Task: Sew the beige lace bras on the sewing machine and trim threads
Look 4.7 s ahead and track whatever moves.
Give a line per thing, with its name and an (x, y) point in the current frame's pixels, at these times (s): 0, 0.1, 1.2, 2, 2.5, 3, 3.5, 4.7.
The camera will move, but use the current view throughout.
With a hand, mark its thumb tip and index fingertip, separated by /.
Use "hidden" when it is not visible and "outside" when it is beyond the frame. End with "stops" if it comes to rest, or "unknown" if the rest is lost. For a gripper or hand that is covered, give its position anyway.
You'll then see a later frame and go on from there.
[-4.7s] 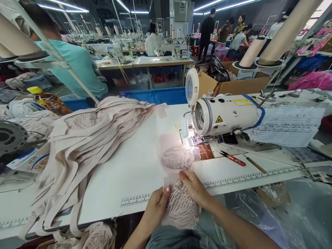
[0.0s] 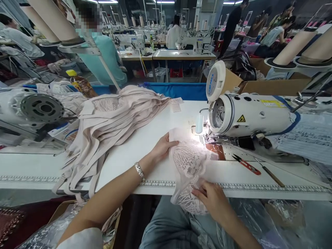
beige lace bra: (190, 174) (188, 172) (213, 174) (210, 174) (210, 174) (210, 174) (210, 174) (205, 168)
left hand: (180, 142)/(178, 134) (170, 136)/(165, 129) unknown
right hand: (194, 187)/(202, 196) (198, 184)/(200, 193) (222, 147)/(217, 148) (211, 148)/(213, 153) (210, 147)/(208, 150) (210, 148)/(206, 146) (212, 148)/(211, 150) (212, 162)/(215, 172)

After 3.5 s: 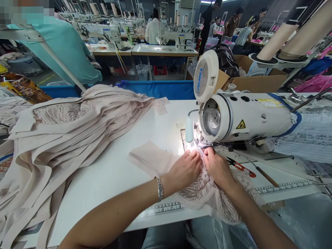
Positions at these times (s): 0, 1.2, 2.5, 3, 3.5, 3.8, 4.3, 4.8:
beige lace bra: (206, 185) (200, 180) (201, 168) (204, 167) (205, 166) (204, 164) (205, 166) (202, 160)
left hand: (201, 170)/(199, 159) (200, 171)/(197, 166) (202, 170)/(196, 159) (201, 168)/(199, 158) (203, 170)/(199, 159) (203, 169)/(198, 157) (202, 169)/(199, 157) (199, 164)/(197, 151)
right hand: (205, 154)/(204, 155) (207, 172)/(212, 182) (210, 156)/(201, 154) (211, 156)/(205, 152) (216, 161)/(203, 155) (214, 156)/(201, 151) (215, 159)/(203, 156) unknown

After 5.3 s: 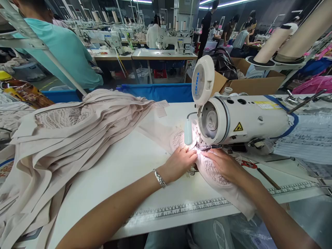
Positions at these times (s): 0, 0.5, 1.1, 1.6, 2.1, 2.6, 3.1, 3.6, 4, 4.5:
beige lace bra: (200, 159) (198, 156) (202, 159) (201, 161) (200, 163) (193, 163) (191, 162) (187, 157) (187, 156) (184, 150)
left hand: (191, 157)/(192, 160) (183, 151)/(188, 157) (203, 169)/(194, 165) (196, 166)/(198, 155) (193, 161)/(197, 154) (189, 153)/(192, 155) (198, 162)/(195, 164) (194, 156)/(191, 159) stops
right hand: (214, 159)/(201, 153) (215, 161)/(202, 156) (206, 156)/(209, 154) (209, 153)/(210, 153) unknown

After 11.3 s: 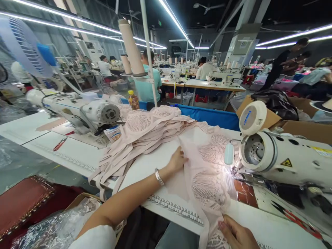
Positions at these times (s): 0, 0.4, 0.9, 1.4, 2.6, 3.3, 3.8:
beige lace bra: (209, 207) (242, 233) (240, 217) (238, 221) (237, 217) (236, 214) (231, 203)
left hand: (187, 158)/(185, 146) (232, 224)/(237, 214) (231, 189)/(230, 186) (236, 201)/(233, 185) (234, 197)/(233, 179) (226, 189)/(232, 193) (229, 193)/(224, 186)
right hand: (219, 216)/(219, 228) (247, 225)/(259, 239) (237, 184)/(242, 191) (237, 182)/(239, 189) (239, 182)/(232, 177) (239, 184)/(232, 179) (239, 186)/(236, 186)

